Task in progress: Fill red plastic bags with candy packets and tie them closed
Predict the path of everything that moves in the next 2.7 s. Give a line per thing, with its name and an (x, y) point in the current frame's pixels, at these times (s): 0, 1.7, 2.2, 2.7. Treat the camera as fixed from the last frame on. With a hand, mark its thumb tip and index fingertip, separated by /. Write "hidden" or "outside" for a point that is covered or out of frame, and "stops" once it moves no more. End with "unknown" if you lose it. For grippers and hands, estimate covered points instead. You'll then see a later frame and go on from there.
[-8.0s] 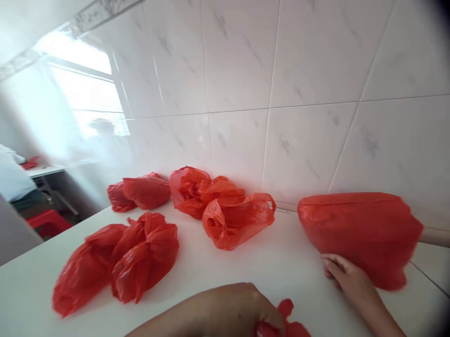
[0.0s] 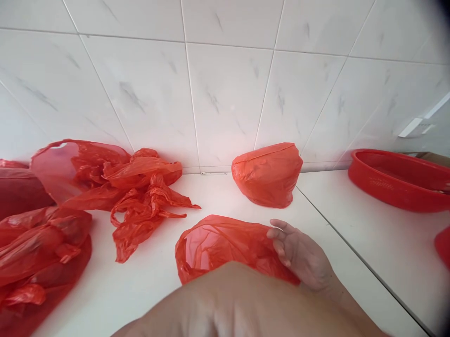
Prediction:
red plastic bag: (232, 248) (240, 264) (248, 275) (257, 289)
red plastic colander basket: (401, 181) hidden (331, 192) (331, 192)

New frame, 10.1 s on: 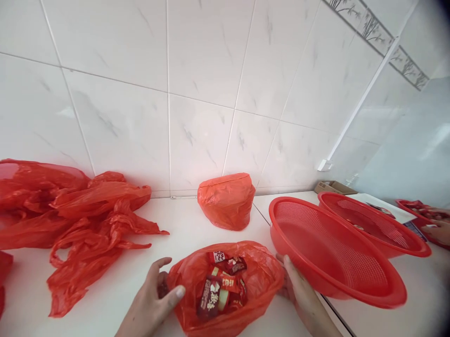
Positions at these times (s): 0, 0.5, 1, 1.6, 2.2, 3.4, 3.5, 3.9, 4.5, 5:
red plastic bag: (225, 288) (219, 252) (216, 254) (210, 242) (213, 274) (212, 267) (213, 265) (221, 261) (226, 265) (101, 273)
bunch of candy packets: (223, 283) (208, 244) (208, 250) hidden hidden hidden hidden hidden hidden hidden
left hand: (183, 281)/(172, 261) (170, 215)/(166, 206) (192, 253)/(182, 246) (177, 206)/(170, 204) (233, 228)/(233, 220) (211, 228)/(210, 236) (210, 232)/(211, 238) (192, 279)/(199, 292) (224, 301)/(217, 237) (57, 285)/(87, 258)
right hand: (285, 257)/(273, 255) (267, 237)/(265, 238) (257, 239)/(264, 245) (282, 192)/(279, 196) (220, 227)/(213, 232) (228, 227)/(215, 220) (228, 221)/(219, 216) (236, 217)/(235, 211) (240, 223)/(238, 231) (236, 229)/(236, 232)

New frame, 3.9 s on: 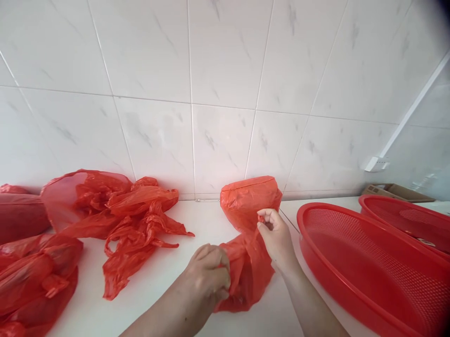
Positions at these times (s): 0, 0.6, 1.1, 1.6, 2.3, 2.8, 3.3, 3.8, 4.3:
red plastic bag: (245, 271) (250, 275) (138, 267) (6, 271) stops
crumpled red plastic bag: (141, 234) (141, 234) (141, 234) (141, 234) (172, 209) (236, 238) (238, 239) (244, 257) (237, 264)
left hand: (215, 286)/(222, 302) (249, 316)/(240, 244) (107, 272)/(128, 252) (97, 256)/(103, 237) (172, 219)/(176, 213) (204, 243)/(214, 221) (200, 251)/(205, 259) (222, 283)/(215, 293) (215, 293)/(212, 302)
right hand: (261, 224)/(258, 217) (265, 229)/(263, 238) (260, 236)/(261, 238) (260, 237)/(259, 239) (254, 235)/(254, 240) (250, 230)/(247, 234) (266, 223)/(265, 230) (231, 268)/(234, 283) (250, 254)/(250, 245)

